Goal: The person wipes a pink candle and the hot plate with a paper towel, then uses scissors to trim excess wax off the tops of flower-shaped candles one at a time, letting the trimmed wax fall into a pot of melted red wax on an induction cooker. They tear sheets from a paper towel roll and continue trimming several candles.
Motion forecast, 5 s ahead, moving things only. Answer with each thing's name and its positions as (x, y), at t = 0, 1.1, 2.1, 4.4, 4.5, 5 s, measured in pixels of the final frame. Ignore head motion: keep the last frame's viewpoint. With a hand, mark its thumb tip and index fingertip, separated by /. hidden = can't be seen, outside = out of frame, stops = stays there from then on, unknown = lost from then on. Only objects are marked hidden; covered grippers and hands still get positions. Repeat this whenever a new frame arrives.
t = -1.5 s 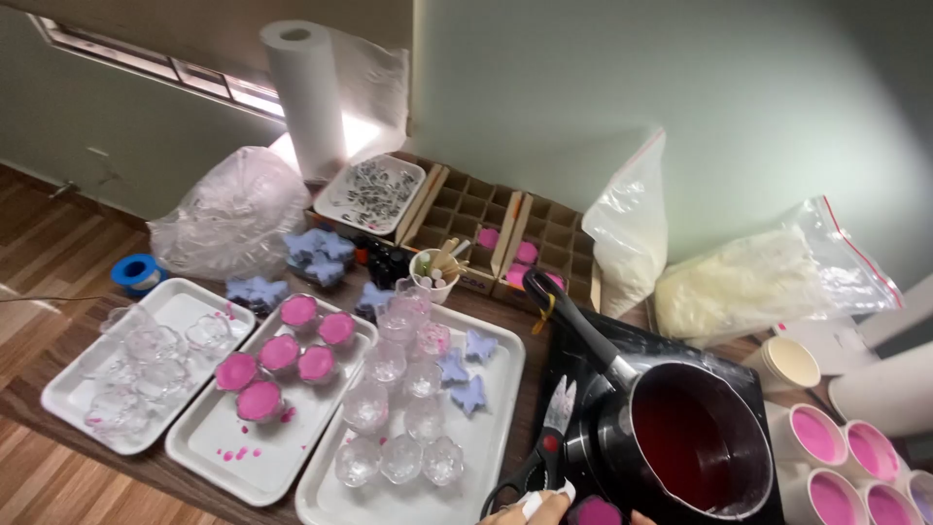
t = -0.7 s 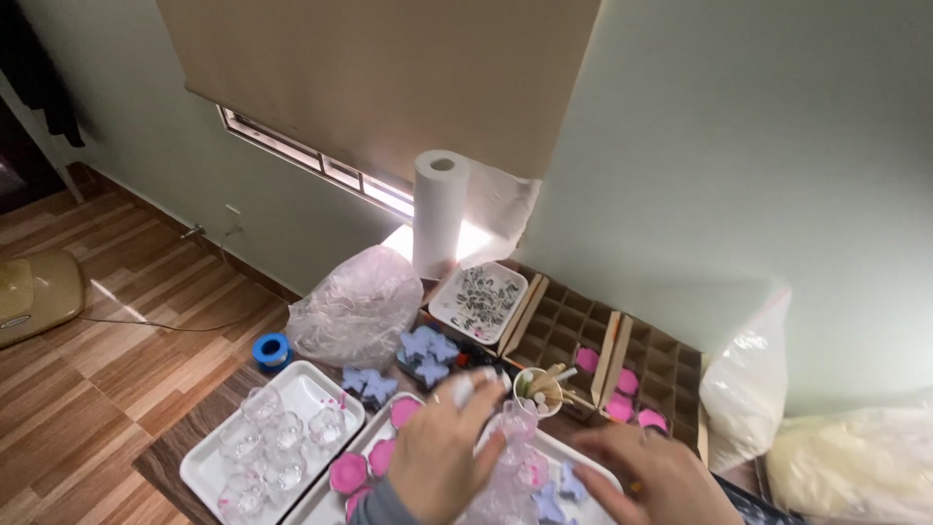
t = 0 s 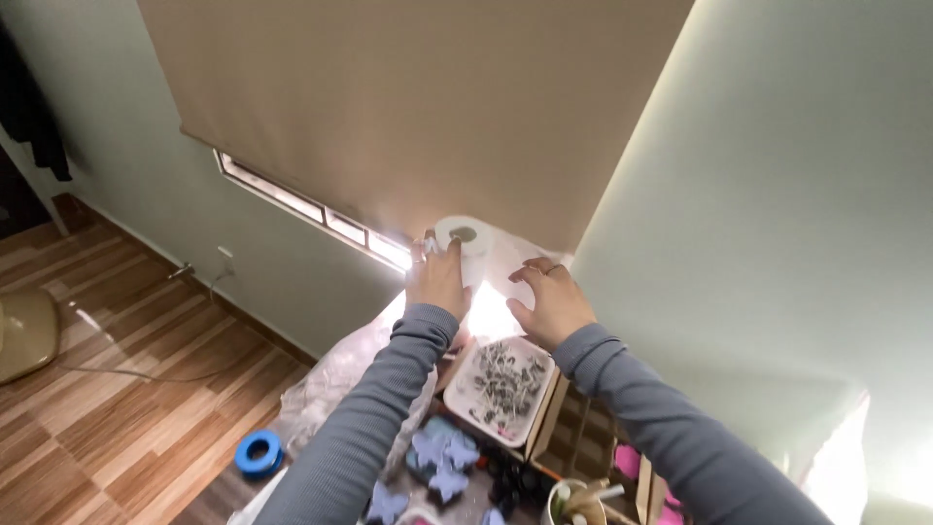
white paper towel roll: (464, 270) (463, 254) hidden outside (229, 515) (366, 278)
white paper towel sheet: hidden hidden (471, 338) (534, 403) (512, 423) (497, 412)
left hand: (468, 288)/(452, 234) (462, 270)/(441, 227) unknown
right hand: (514, 301)/(516, 278) (531, 212)/(527, 213) (496, 250)/(482, 249) (448, 346)/(424, 320) (424, 368)/(386, 346) (443, 319)/(433, 254)

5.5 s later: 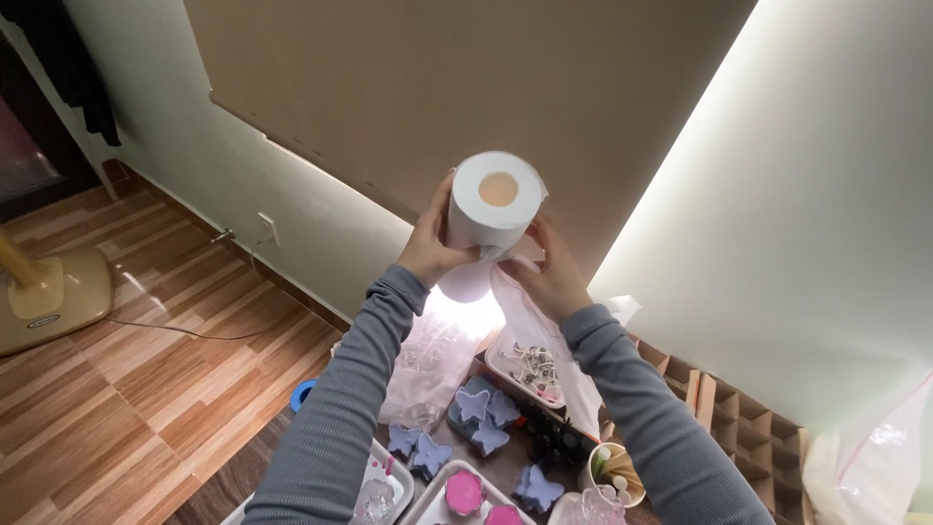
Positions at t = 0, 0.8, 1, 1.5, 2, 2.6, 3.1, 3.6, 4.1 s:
white paper towel roll: (485, 223) (492, 244) (497, 245) (504, 235) (503, 269) stops
white paper towel sheet: (554, 343) (558, 363) (553, 369) (536, 350) (552, 354) outside outside outside outside
left hand: (487, 255)/(458, 166) (497, 259)/(472, 195) (497, 263)/(475, 196) (483, 273)/(469, 215) (475, 259)/(450, 224) outside outside outside outside
right hand: (502, 265)/(522, 210) (504, 271)/(527, 224) (506, 274)/(530, 228) (520, 272)/(541, 225) (545, 260)/(545, 256) outside outside outside outside

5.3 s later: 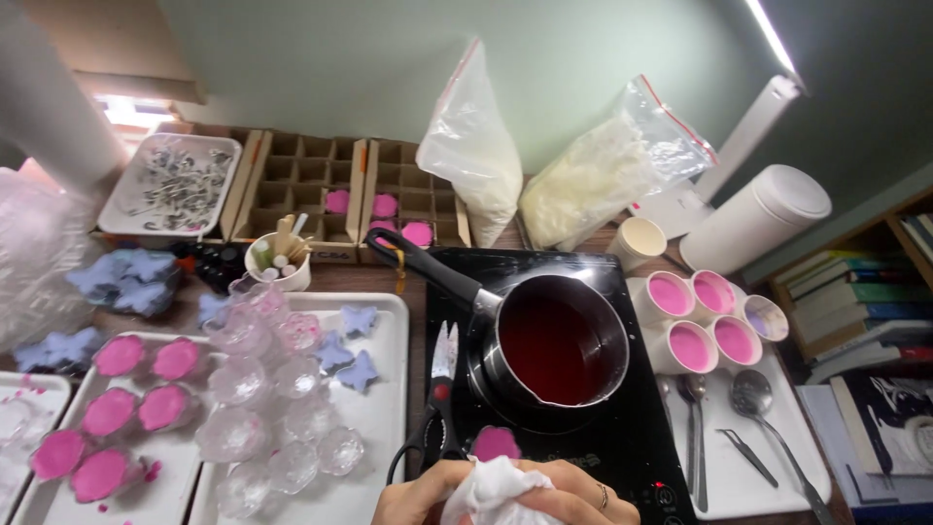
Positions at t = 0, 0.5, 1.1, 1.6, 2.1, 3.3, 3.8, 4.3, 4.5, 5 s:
white paper towel sheet: (496, 496) (558, 523) (688, 335) (646, 327) (646, 332) (654, 363) (627, 286) (635, 302) (644, 329) (621, 276)
right hand: (511, 510)/(513, 483) outside (704, 342)/(708, 328) (656, 328)/(645, 318) (652, 344)/(649, 326) (651, 383)/(643, 349) (617, 330)/(614, 288) (633, 343)/(622, 311) (646, 359)/(630, 327) (620, 309)/(611, 277)

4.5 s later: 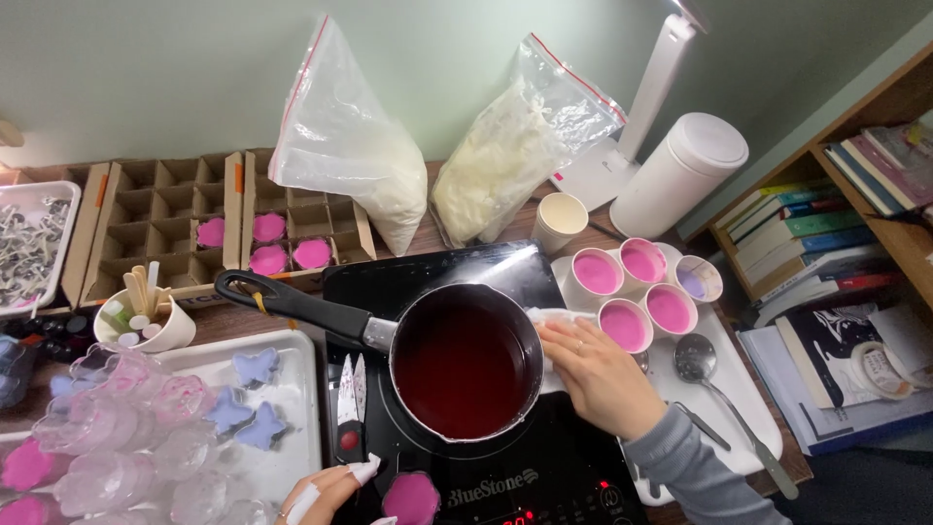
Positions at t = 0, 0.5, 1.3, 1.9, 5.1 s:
white paper towel sheet: (551, 332) (524, 274) (527, 265) (519, 266) (401, 279)
left hand: (383, 509)/(366, 465) (381, 513)/(364, 468) (357, 504)/(365, 467) (375, 509)/(361, 466) unknown
right hand: (557, 365)/(536, 333) (528, 311)/(513, 277) (536, 287)/(522, 259) (530, 268)/(521, 247) (442, 270)/(401, 281)

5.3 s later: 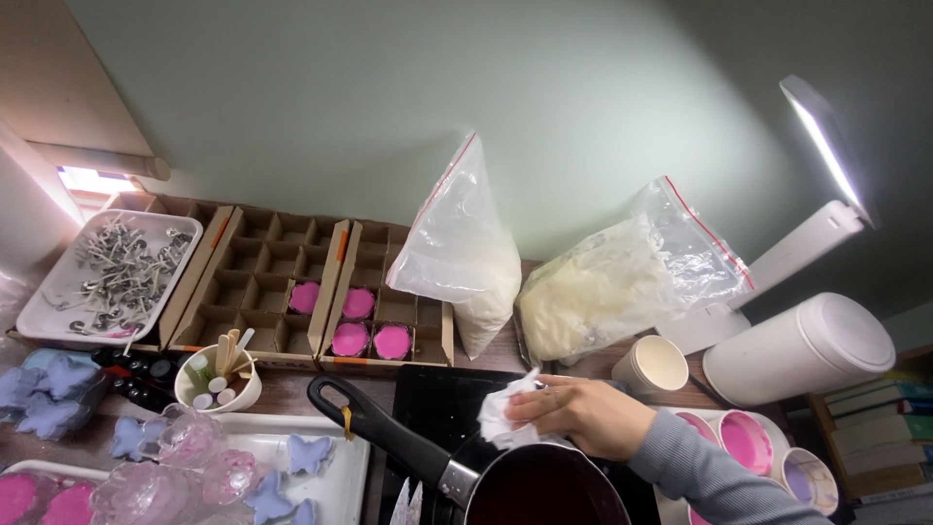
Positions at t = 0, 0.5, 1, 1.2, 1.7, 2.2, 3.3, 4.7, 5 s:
white paper towel sheet: (509, 411) (622, 492) outside outside outside outside outside outside outside
right hand: (551, 440)/(535, 438) outside/(621, 516) outside outside outside outside outside outside outside

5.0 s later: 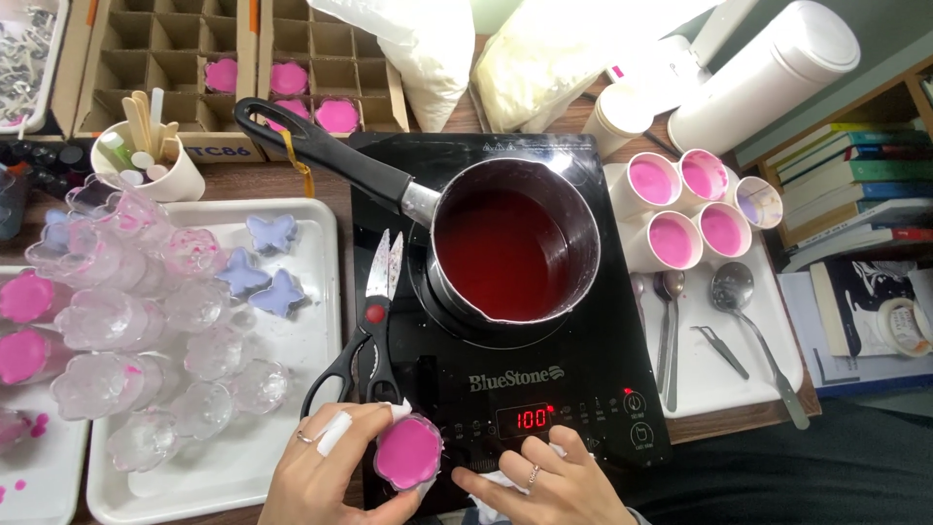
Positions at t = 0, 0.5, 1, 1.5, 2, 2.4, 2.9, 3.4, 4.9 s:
white paper towel sheet: (499, 493) (568, 371) (577, 453) (566, 422) (552, 469) (490, 475) (501, 456) (526, 445) (429, 330)
pink flower-shaped candle: (407, 452) (406, 449) (407, 452) (413, 456) (415, 459) (408, 455) (404, 456) (398, 455) (381, 457)
left hand: (411, 482)/(390, 412) (409, 480)/(389, 412) (413, 481)/(393, 411) (416, 482)/(397, 413) (417, 485)/(398, 420) (410, 485)/(388, 416) (409, 483)/(388, 419) (403, 487)/(378, 419) (384, 487)/(357, 422)
right hand: (486, 487)/(461, 469) (589, 374)/(591, 354) (594, 457)/(579, 449) (584, 437)/(570, 417) (566, 475)/(554, 460) (489, 508)/(475, 489) (501, 484)/(487, 477) (510, 475)/(481, 470) (451, 383)/(423, 329)

